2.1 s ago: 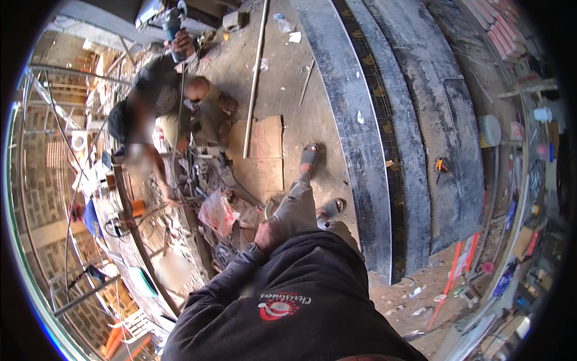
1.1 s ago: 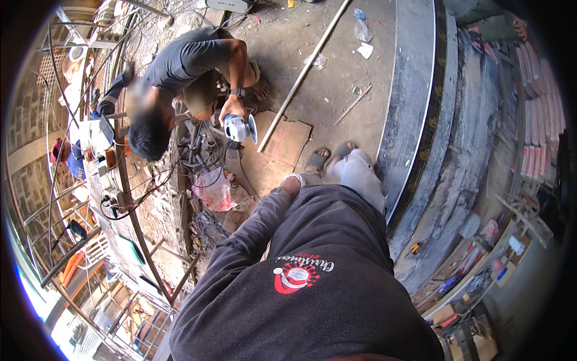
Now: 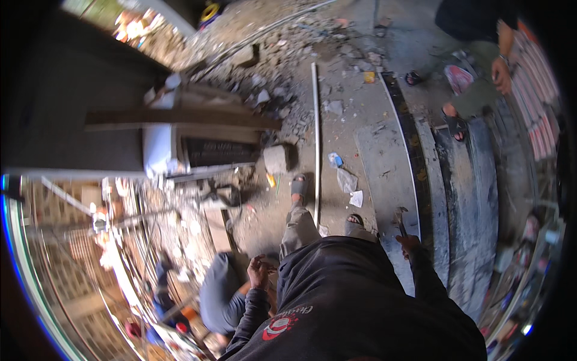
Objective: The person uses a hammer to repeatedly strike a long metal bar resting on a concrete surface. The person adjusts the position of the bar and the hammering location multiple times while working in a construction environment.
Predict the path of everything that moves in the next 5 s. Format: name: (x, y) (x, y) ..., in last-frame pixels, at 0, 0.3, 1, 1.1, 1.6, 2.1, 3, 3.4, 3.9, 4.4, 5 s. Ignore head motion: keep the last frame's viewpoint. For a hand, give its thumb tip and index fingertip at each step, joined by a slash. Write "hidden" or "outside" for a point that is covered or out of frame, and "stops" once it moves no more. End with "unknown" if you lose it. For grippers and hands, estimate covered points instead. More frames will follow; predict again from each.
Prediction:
claw hammer: (402, 227) (380, 265) (325, 218) (325, 209) (298, 133) (313, 78) (312, 79) (314, 80) (319, 81) stops
long black plank with gold crocodile logos: (417, 162) (417, 162) (417, 162) (417, 162) (399, 137) (403, 134) (402, 135) (404, 136) (411, 165) (404, 175) (400, 175)
left hand: (264, 261)/(266, 256) (253, 163)/(252, 166) (349, 95)/(349, 100) (371, 86)/(370, 90) (397, 107)/(396, 107) (402, 107)/(396, 105) (393, 99)/(393, 103) (399, 103)/(395, 105) (398, 105)/(392, 105) (383, 106)/(380, 108) (379, 109)/(376, 110)
right hand: (398, 238)/(402, 244) (371, 265)/(370, 273) (317, 220)/(309, 225) (316, 206)/(307, 209) (299, 119)/(289, 117) (311, 72)/(301, 73) (312, 74)/(302, 74) (313, 75)/(302, 75) stops

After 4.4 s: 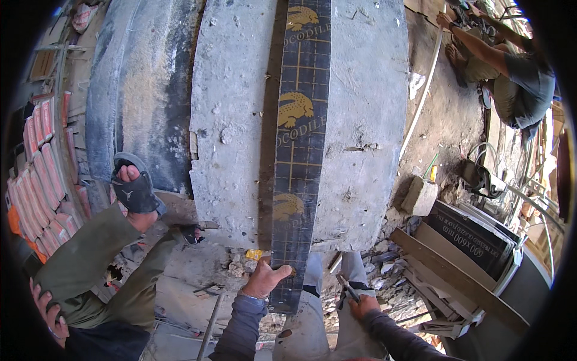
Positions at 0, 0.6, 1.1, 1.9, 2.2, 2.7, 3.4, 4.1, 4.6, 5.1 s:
claw hammer: (349, 289) (350, 289) (350, 289) (350, 288) (362, 281) (405, 146) (337, 65) (344, 71) (347, 58) (353, 55)
long black plank with gold crocodile logos: (302, 117) (312, 120) (304, 121) (307, 118) (311, 116) (309, 78) (312, 14) (317, 109) stops
left hand: (289, 266)/(289, 255) (301, 264)/(300, 254) (295, 264)/(293, 249) (298, 264)/(296, 250) (300, 261)/(297, 249) (299, 252)/(288, 238) (290, 257)/(274, 248) (336, 307)/(339, 301) (304, 180)/(297, 177) (298, 171)/(292, 172)
right hand: (351, 300)/(359, 302) (351, 301)/(361, 303) (351, 301)/(359, 303) (351, 301)/(360, 302) (361, 294)/(369, 297) (407, 163)/(399, 178) (342, 79)/(352, 96) (343, 85)/(350, 96) (346, 73)/(351, 81) (348, 68)/(359, 80)

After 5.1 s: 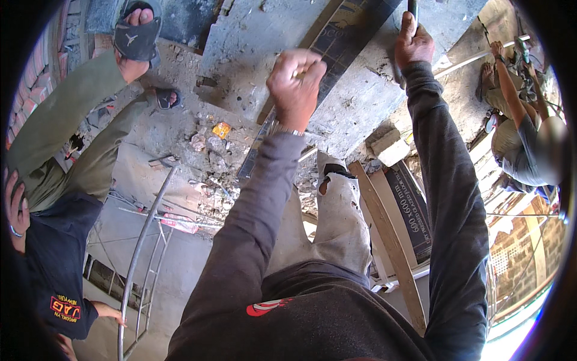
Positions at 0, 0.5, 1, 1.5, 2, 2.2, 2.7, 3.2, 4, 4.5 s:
claw hammer: (413, 9) (404, 9) (419, 2) (418, 4) (419, 7) (431, 1) outside (520, 39) hidden outside
long black plank with gold crocodile logos: (347, 36) outside outside outside outside outside outside outside outside outside
left hand: (320, 62)/(315, 60) outside outside outside outside outside outside outside outside outside
right hand: (404, 14)/(403, 27) (397, 18)/(396, 36) (413, 14)/(411, 32) (412, 14)/(410, 32) (415, 16)/(411, 37) (433, 18)/(421, 38) (477, 9)/(458, 22) (481, 22)/(457, 29) (493, 19)/(467, 18) (460, 8)/(441, 26)

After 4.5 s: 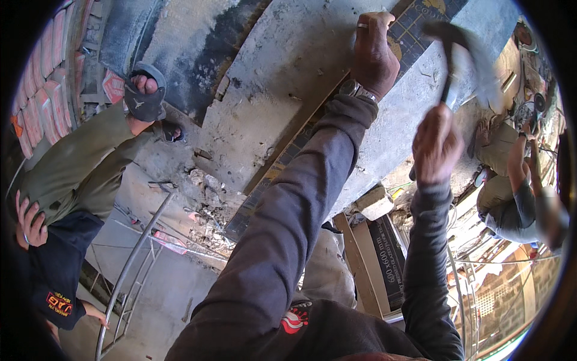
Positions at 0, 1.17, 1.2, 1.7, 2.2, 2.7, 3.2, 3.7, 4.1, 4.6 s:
claw hammer: (451, 81) (412, 224) (404, 225) hidden hidden hidden (382, 273) (456, 104) (455, 95) (475, 109)
long black plank with gold crocodile logos: (410, 36) (372, 61) (365, 69) (301, 131) (318, 125) (343, 98) (357, 63) (357, 63) (373, 19) (315, 91)
left hand: (383, 40)/(393, 24) (375, 16)/(379, 3) (377, 25)/(382, 11) (256, 207)/(253, 196) (260, 207)/(262, 197) (262, 206)/(264, 197) (238, 212)/(235, 200) (350, 143)/(353, 117) (412, 91)/(422, 47) (431, 80)/(449, 49)
right hand: (446, 114)/(423, 129) (394, 217)/(390, 226) (386, 227)/(384, 235) (318, 294)/(318, 299) (310, 295)/(311, 300) (309, 288)/(311, 295) (356, 288)/(357, 287) (456, 154)/(466, 134) (469, 141)/(474, 119) (501, 151)/(499, 130)

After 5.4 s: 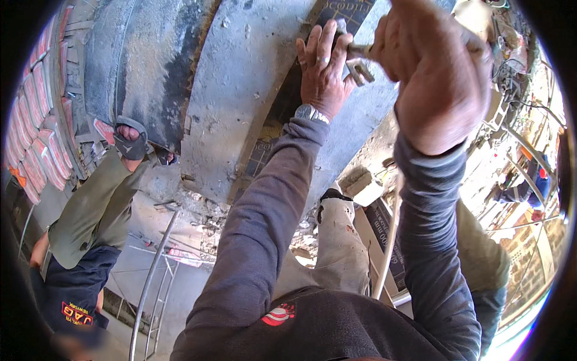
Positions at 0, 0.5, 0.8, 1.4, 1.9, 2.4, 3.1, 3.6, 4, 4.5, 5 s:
claw hammer: (362, 51) (380, 40) (376, 34) (372, 28) (382, 58) (397, 42) (345, 190) (246, 214) (250, 193) (256, 257) (253, 231)
long black plank with gold crocodile logos: (293, 86) outside outside (333, 15) (320, 70) (320, 70) (300, 90) (291, 109) (282, 128) (269, 149) (248, 188)
left hand: (355, 76)/(351, 41) (350, 72)/(341, 44) (347, 62)/(335, 36) (338, 69)/(329, 65) (377, 113)/(373, 113) (249, 210)/(249, 209) (243, 182)/(238, 186) (242, 184)/(237, 186) (248, 179)/(244, 183) (249, 177)/(244, 183) (227, 192)/(222, 192)
right hand: (414, 5)/(386, 9) (387, 56)/(368, 88) outside outside (419, 81)/(426, 90) (399, 66)/(406, 66) (349, 209)/(356, 212) (258, 235)/(282, 218) (268, 214)/(281, 202) (259, 245)/(279, 231) (263, 254)/(282, 227)

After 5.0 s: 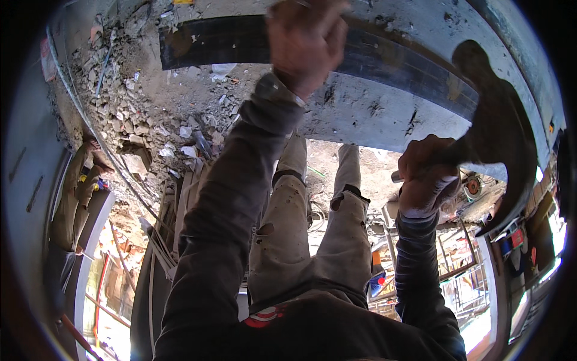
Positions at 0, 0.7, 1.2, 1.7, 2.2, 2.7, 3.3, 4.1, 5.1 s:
claw hammer: (473, 144) (402, 86) (472, 197) (418, 86) (384, 193) (379, 225) (395, 228) hidden (524, 213)
long black plank with gold crocodile logos: (406, 67) (386, 59) (387, 63) (379, 57) (455, 95) (407, 25) (407, 25) (511, 137) (518, 139)
left hand: (348, 15)/(347, 7) outside/(308, 8) outside/(307, 10) outside/(307, 9) (333, 37)/(352, 22) (289, 43)/(286, 13) (464, 176)/(473, 168) (503, 142)/(515, 128) (518, 152)/(525, 141)
right hand: (456, 181)/(423, 156) (385, 134)/(394, 133) (423, 151)/(404, 151) (399, 107)/(387, 121) (378, 207)/(382, 211) (374, 229)/(368, 236) (390, 233)/(385, 240) (448, 224)/(442, 226) (522, 218)/(521, 216)

